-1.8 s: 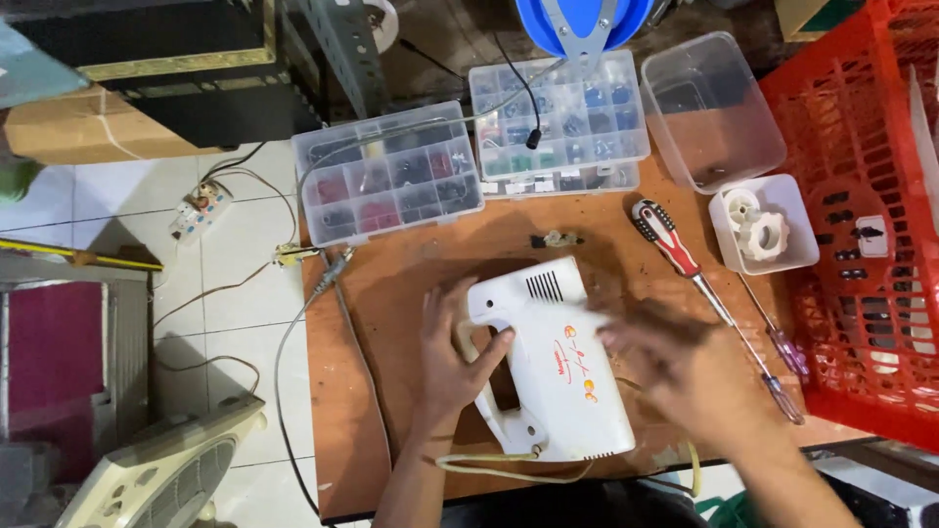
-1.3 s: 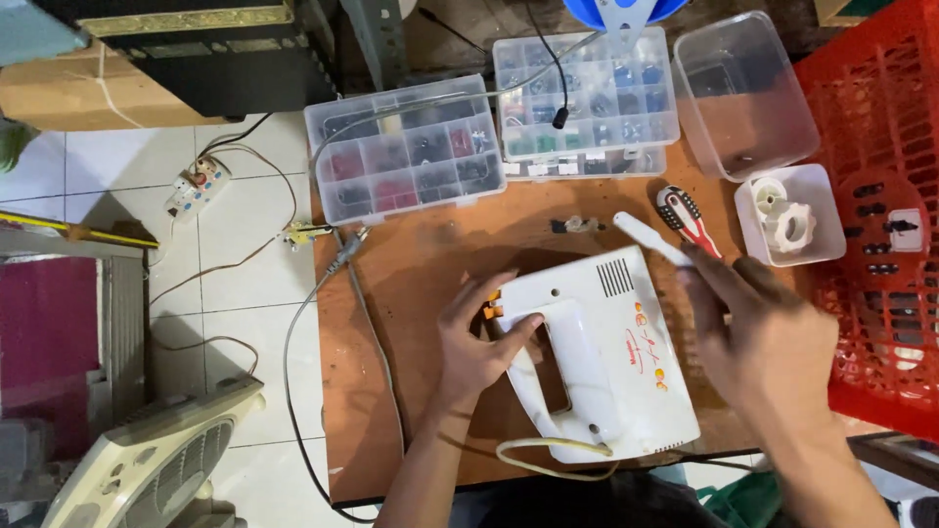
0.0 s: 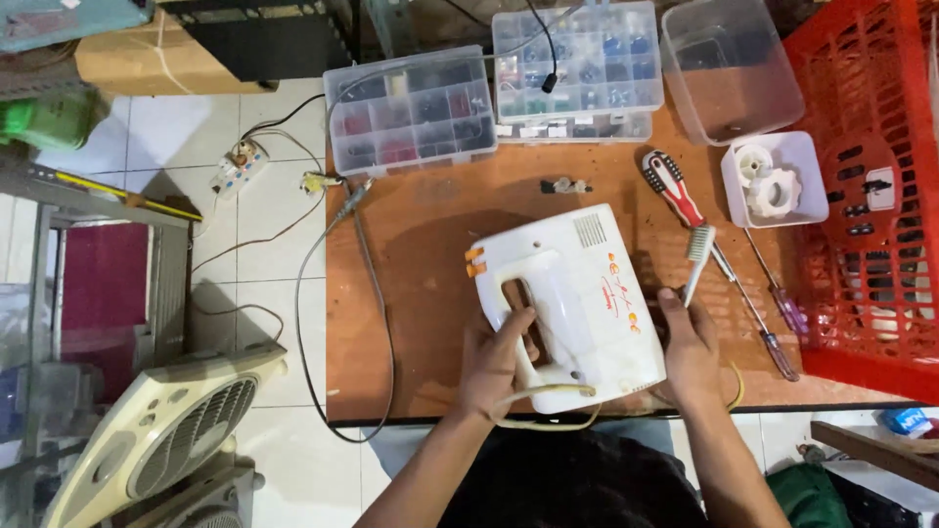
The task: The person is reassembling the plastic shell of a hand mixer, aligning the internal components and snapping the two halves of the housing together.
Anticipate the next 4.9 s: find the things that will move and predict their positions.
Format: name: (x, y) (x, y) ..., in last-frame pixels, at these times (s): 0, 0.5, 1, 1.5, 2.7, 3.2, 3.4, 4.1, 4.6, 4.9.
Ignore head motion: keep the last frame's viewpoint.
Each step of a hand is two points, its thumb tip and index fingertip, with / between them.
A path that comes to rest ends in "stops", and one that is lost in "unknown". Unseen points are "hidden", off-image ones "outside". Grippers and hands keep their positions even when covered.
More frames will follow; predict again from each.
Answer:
white hand mixer: (572, 311) (368, 349) (211, 418) (380, 346) (529, 314) (571, 312) (569, 319) (567, 317) (576, 304) (585, 296)
white toothbrush: (694, 276) (741, 291) (755, 288) (745, 283) (734, 277) (716, 266) (764, 232) (666, 314) (727, 280) (819, 335)
left hand: (533, 310)/(521, 318) (335, 367)/(329, 344) (146, 475)/(154, 485) (375, 398)/(358, 374) (520, 334)/(521, 313) (580, 312)/(598, 283) (639, 386)/(639, 238) (529, 287)/(524, 263) (540, 275)/(539, 241) (571, 288)/(531, 241)
right hand: (670, 289)/(659, 300) (734, 293)/(730, 308) (748, 300)/(737, 313) (741, 295)/(736, 301) (733, 290)/(727, 298) (723, 288)/(719, 296) (750, 258)/(745, 275) (618, 269)/(638, 300) (672, 254)/(646, 272) (755, 333)/(753, 334)

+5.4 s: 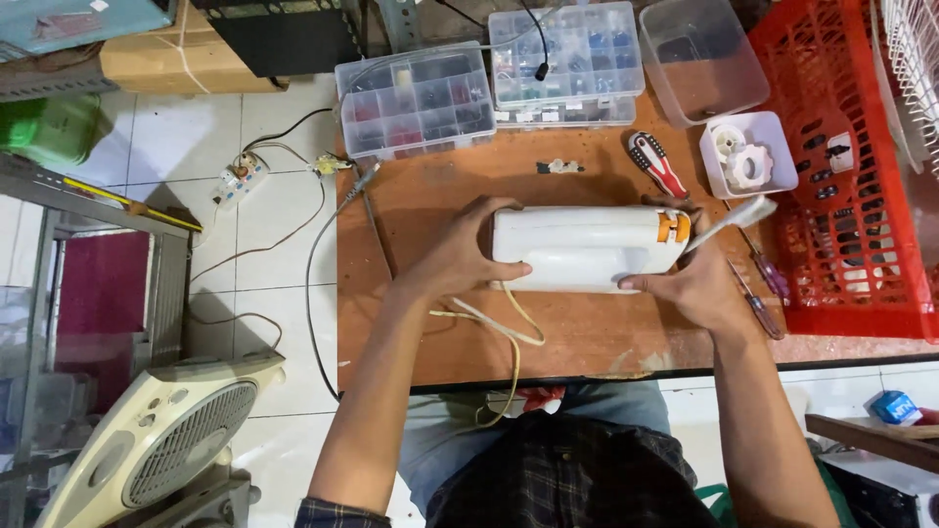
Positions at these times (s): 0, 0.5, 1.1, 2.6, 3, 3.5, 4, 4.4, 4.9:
white hand mixer: (587, 248) (582, 251) (578, 252) (566, 236) (575, 220) (587, 189) (641, 215) (546, 221) (556, 255)
white toothbrush: (722, 227) (740, 235) (708, 279) (675, 245) stops
left hand: (520, 284)/(515, 212) (517, 263)/(508, 201) (596, 312)/(632, 204) (501, 180)/(512, 189) (618, 137)/(579, 171) (521, 258)/(492, 250) (648, 299)/(554, 204) (536, 255)/(467, 208) (516, 264)/(494, 221)
right hand: (619, 289)/(660, 216) (627, 280)/(671, 220) (585, 293)/(644, 243) (560, 309)/(614, 201) (574, 298)/(639, 192) (612, 265)/(652, 190) (598, 307)/(710, 224) (508, 349)/(548, 291) (601, 225)/(608, 196)

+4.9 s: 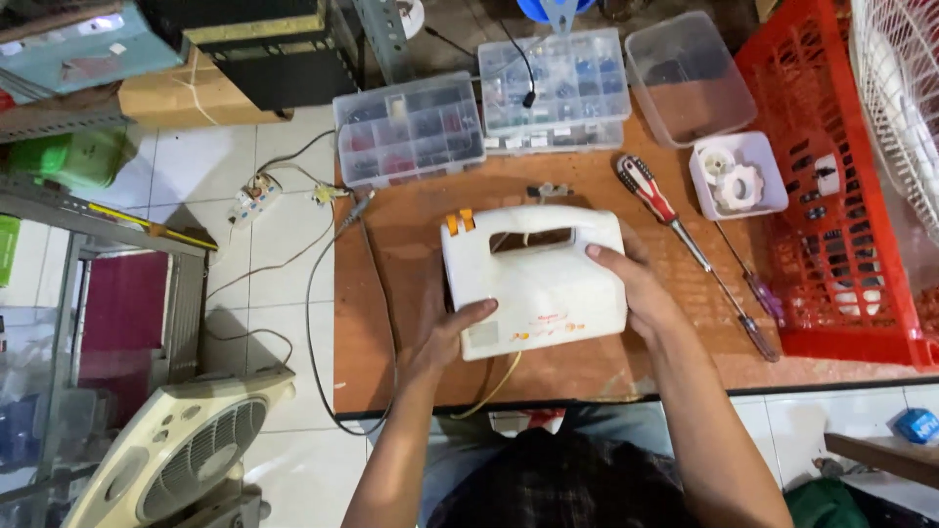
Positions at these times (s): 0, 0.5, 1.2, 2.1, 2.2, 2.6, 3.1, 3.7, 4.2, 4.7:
white hand mixer: (534, 282) (536, 302) (504, 316) (494, 303) (503, 316) (501, 307) (483, 303) (510, 302) (509, 307) (502, 305)
left hand: (494, 291)/(476, 247) (501, 318)/(464, 267) (455, 321)/(429, 276) (438, 294)/(431, 251) (440, 291)/(435, 246) (429, 301)/(441, 257) (439, 316)/(395, 264) (480, 328)/(439, 277) (425, 337)/(439, 285) (433, 328)/(437, 284)
right hand: (583, 248)/(592, 218) (579, 320)/(599, 276) (543, 382)/(598, 273) (517, 375)/(599, 262) (521, 399)/(631, 280) (519, 379)/(601, 274) (545, 358)/(573, 255) (603, 293)/(573, 271) (604, 286)/(571, 271) (506, 314)/(511, 279)

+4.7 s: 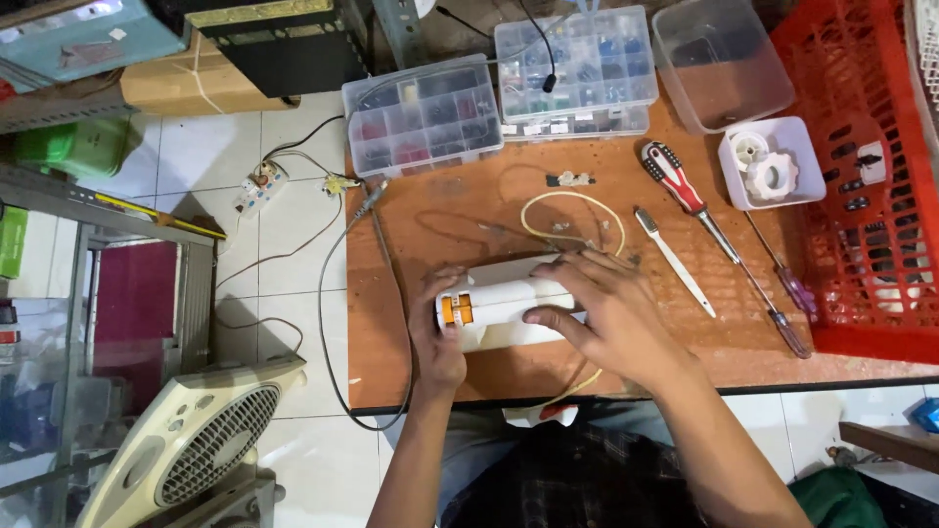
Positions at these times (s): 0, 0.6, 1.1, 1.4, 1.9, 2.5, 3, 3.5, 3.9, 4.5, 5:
white hand mixer: (525, 304) (518, 297) (528, 302) (545, 300) (580, 321) (557, 324) (561, 332) (562, 305) (571, 281) (641, 310) (627, 314)
left hand: (453, 327)/(456, 280) (523, 319)/(514, 283) (562, 337)/(559, 272) (555, 297)/(517, 261) (515, 331)/(495, 281) (486, 314)/(483, 291) (532, 313)/(530, 287) (573, 281)/(568, 266) (451, 268)/(464, 221) (585, 352)/(539, 251) (583, 388)/(540, 278)
right hand: (529, 314)/(535, 277) (525, 316)/(534, 282) (600, 321)/(612, 267) (592, 360)/(624, 253) (606, 405)/(669, 255) (570, 413)/(633, 261) (553, 400)/(630, 276) (557, 383)/(620, 252) (603, 337)/(668, 240) (663, 367)/(701, 289) (625, 402)/(638, 312)

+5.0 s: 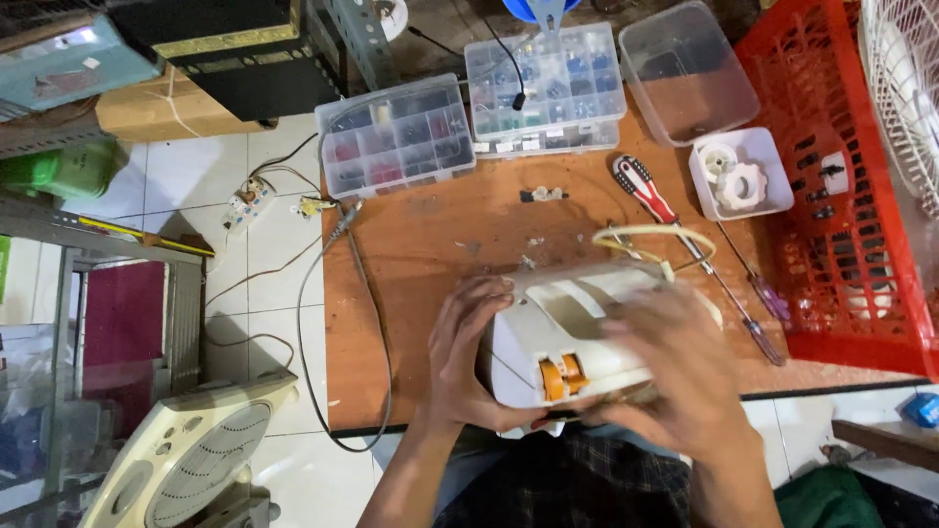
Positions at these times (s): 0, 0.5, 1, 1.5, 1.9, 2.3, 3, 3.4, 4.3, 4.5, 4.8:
white hand mixer: (594, 334) (577, 331) (570, 316) (565, 313) (529, 303) (527, 305) (520, 233) (517, 231) stops
left hand: (553, 410)/(507, 302) (556, 388)/(520, 292) (547, 369)/(513, 281) (528, 349)/(485, 270) (498, 327)/(456, 269) (498, 323)/(457, 266) (465, 209)/(422, 188) (462, 206)/(465, 189) (495, 293)/(447, 232) (504, 292)/(448, 236) (504, 291)/(448, 238)
right hand: (595, 423)/(606, 331) (583, 391)/(585, 327) (578, 361)/(584, 314) (604, 332)/(609, 290) (597, 305)/(610, 255) (603, 292)/(609, 257) (564, 166)/(569, 181) (559, 168)/(570, 160) (536, 294)/(510, 211) (540, 294)/(511, 212) (534, 289)/(509, 214)

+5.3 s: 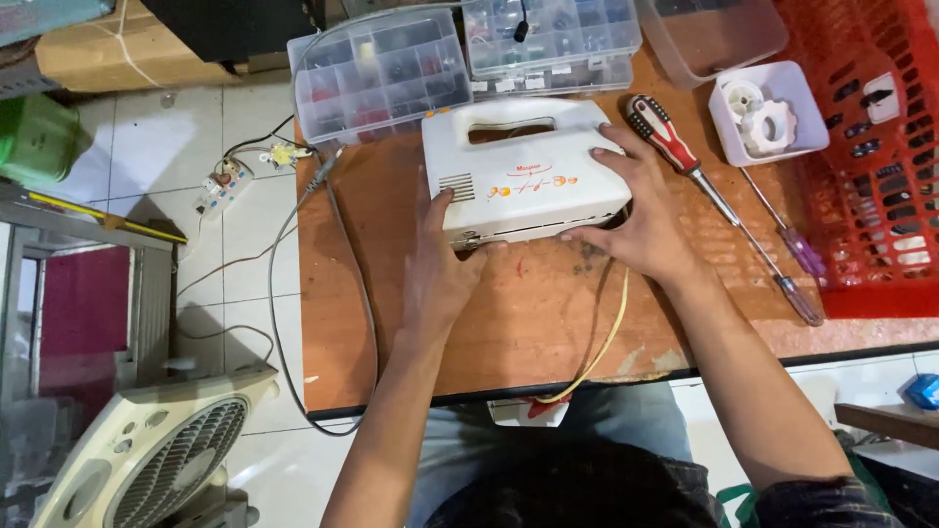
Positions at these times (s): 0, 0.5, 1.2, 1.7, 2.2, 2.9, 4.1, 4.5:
white hand mixer: (525, 172) (526, 171) (529, 171) (532, 171) (534, 175) (544, 189) (540, 194) (548, 199)
left hand: (512, 248)/(456, 187) (507, 243)/(453, 190) (505, 243)/(478, 187) (507, 240)/(480, 189) (503, 234)/(451, 185) (516, 248)/(462, 189) (511, 271)/(438, 184) (505, 275)/(437, 185)
right hand: (559, 235)/(595, 151) (560, 237)/(601, 146) (558, 238)/(603, 133) (563, 235)/(606, 138) (572, 226)/(613, 151) (583, 239)/(628, 148) (580, 247)/(597, 178) (590, 263)/(628, 156)

